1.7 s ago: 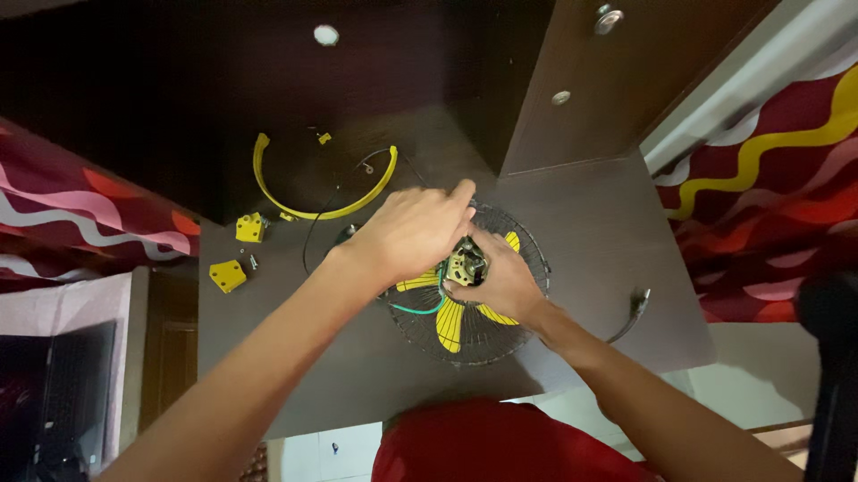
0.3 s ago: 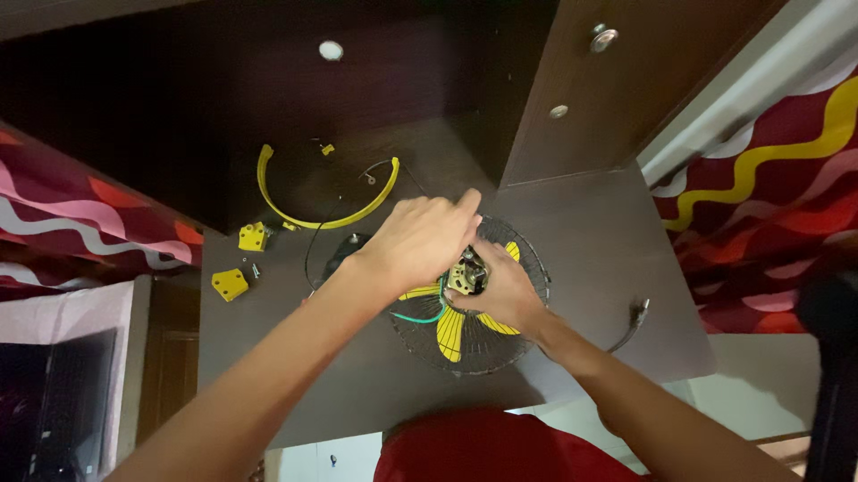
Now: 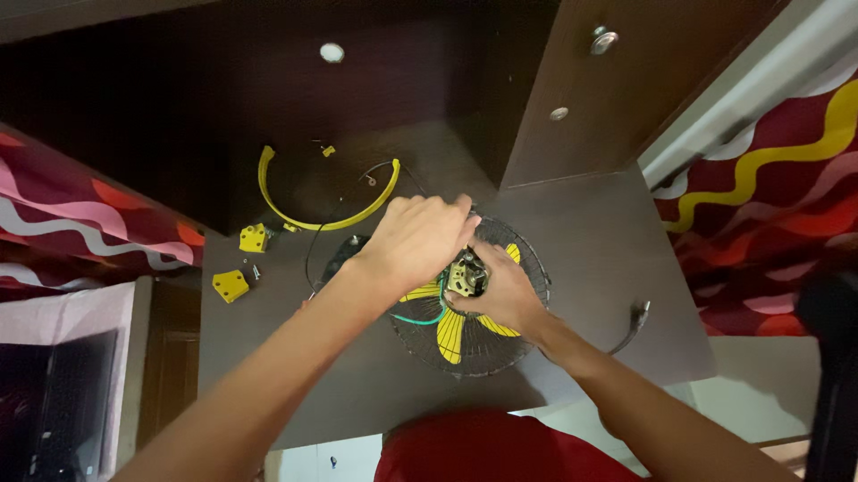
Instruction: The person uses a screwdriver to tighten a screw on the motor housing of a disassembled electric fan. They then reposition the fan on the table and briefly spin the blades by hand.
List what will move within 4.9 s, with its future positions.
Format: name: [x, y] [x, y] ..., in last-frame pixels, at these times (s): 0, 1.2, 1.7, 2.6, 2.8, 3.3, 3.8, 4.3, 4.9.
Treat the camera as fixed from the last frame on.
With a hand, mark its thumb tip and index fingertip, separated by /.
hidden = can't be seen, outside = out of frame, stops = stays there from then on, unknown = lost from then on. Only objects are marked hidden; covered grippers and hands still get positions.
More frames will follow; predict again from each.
left hand: [477, 223]/[454, 220] [475, 227]/[454, 223] [465, 239]/[451, 222] [464, 236]/[445, 226] [459, 242]/[446, 227] [472, 240]/[456, 229] [471, 231]/[452, 224] [469, 249]/[459, 228] [475, 240]/[453, 230]

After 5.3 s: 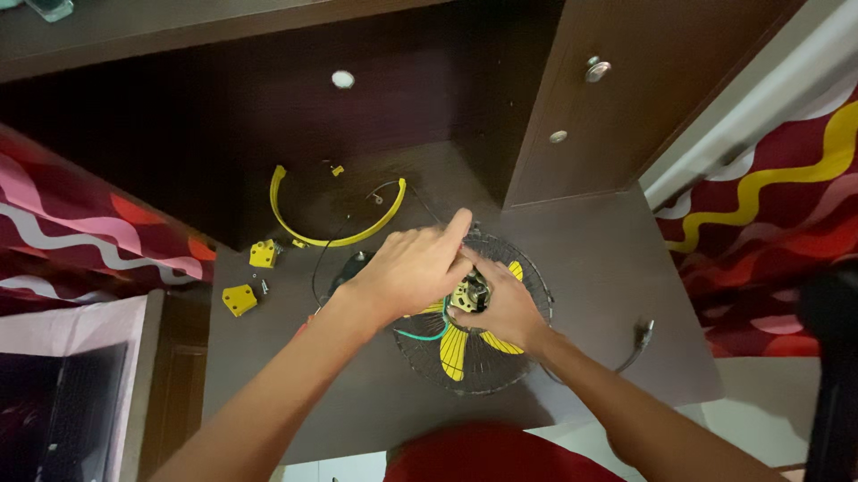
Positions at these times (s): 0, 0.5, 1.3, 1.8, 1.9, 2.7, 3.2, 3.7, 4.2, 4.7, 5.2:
right hand: [452, 319]/[463, 248] [450, 319]/[462, 268] [450, 319]/[462, 270] [453, 320]/[467, 258] [451, 319]/[464, 253] [450, 319]/[467, 254] [449, 319]/[466, 251] [450, 319]/[469, 252] [450, 319]/[464, 261] [451, 318]/[466, 248] [452, 318]/[471, 254]

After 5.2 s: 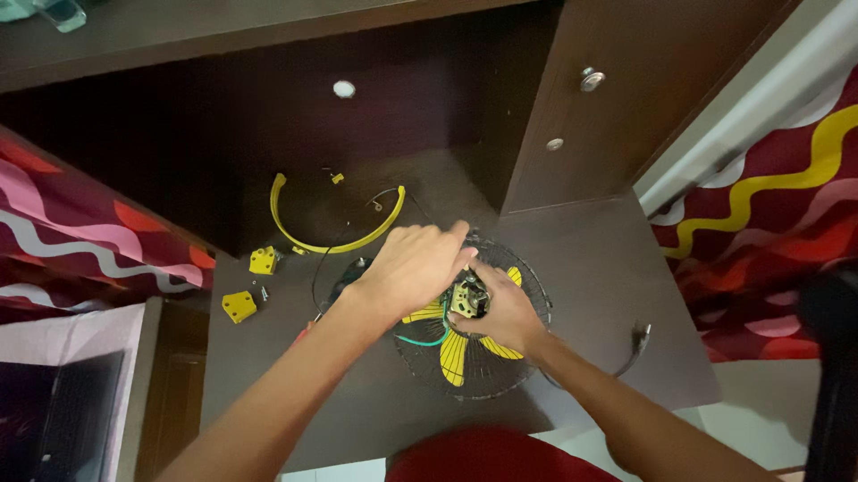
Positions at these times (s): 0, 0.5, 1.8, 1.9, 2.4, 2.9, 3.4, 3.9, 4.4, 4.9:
left hand: [472, 253]/[451, 246] [477, 253]/[457, 250] [470, 253]/[454, 243] [465, 258]/[450, 241] [473, 253]/[457, 243] [475, 250]/[453, 248] [477, 260]/[471, 242] [484, 255]/[461, 250] [466, 260]/[461, 238] [473, 254]/[458, 242]

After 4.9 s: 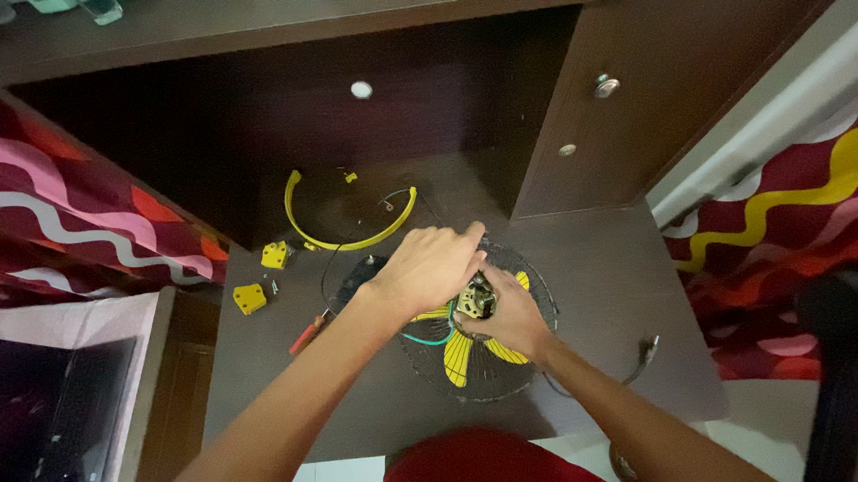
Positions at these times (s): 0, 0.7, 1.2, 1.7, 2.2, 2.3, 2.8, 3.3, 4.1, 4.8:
left hand: [481, 256]/[468, 244] [475, 258]/[465, 238] [491, 250]/[474, 241] [477, 247]/[464, 229] [483, 245]/[473, 236] [487, 246]/[475, 239] [481, 259]/[469, 231] [485, 249]/[463, 239] [478, 260]/[466, 245] [487, 259]/[486, 224]
right hand: [456, 324]/[471, 270] [459, 322]/[475, 252] [457, 323]/[473, 266] [457, 321]/[472, 263] [456, 323]/[472, 260] [456, 322]/[471, 261] [459, 323]/[470, 267] [457, 323]/[470, 270] [458, 321]/[471, 260] [456, 320]/[469, 269]

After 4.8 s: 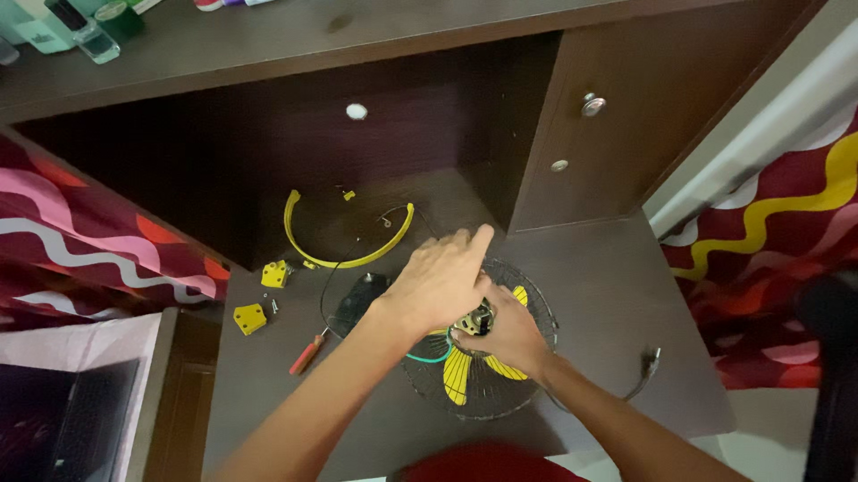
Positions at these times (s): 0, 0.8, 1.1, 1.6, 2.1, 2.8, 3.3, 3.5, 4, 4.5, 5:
left hand: [481, 278]/[479, 243] [481, 268]/[461, 261] [479, 270]/[469, 248] [479, 266]/[466, 260] [471, 282]/[459, 270] [476, 269]/[467, 245] [479, 268]/[464, 256] [483, 271]/[465, 260] [474, 275]/[466, 255] [479, 268]/[459, 262] [471, 277]/[466, 257]

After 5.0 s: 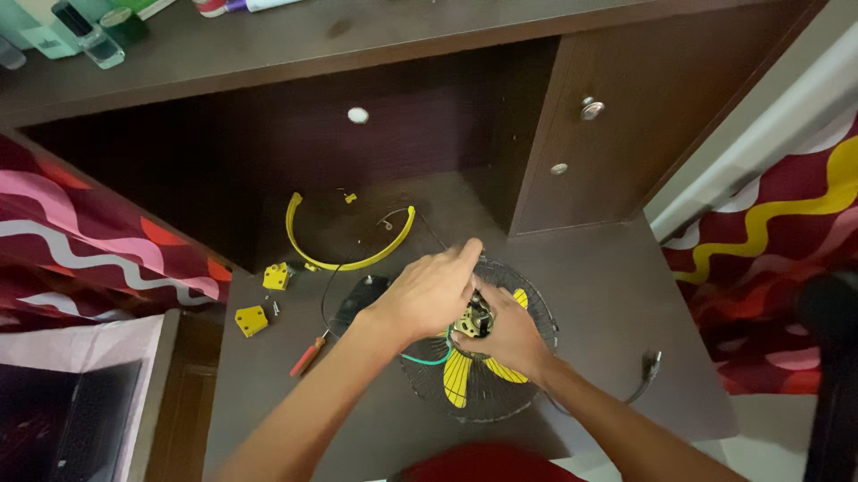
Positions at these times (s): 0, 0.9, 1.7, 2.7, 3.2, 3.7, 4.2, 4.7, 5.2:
left hand: [472, 280]/[467, 260] [472, 282]/[467, 257] [476, 276]/[459, 259] [472, 278]/[457, 250] [461, 273]/[444, 263] [467, 270]/[448, 255] [477, 273]/[465, 255] [481, 271]/[458, 265] [467, 272]/[460, 254]

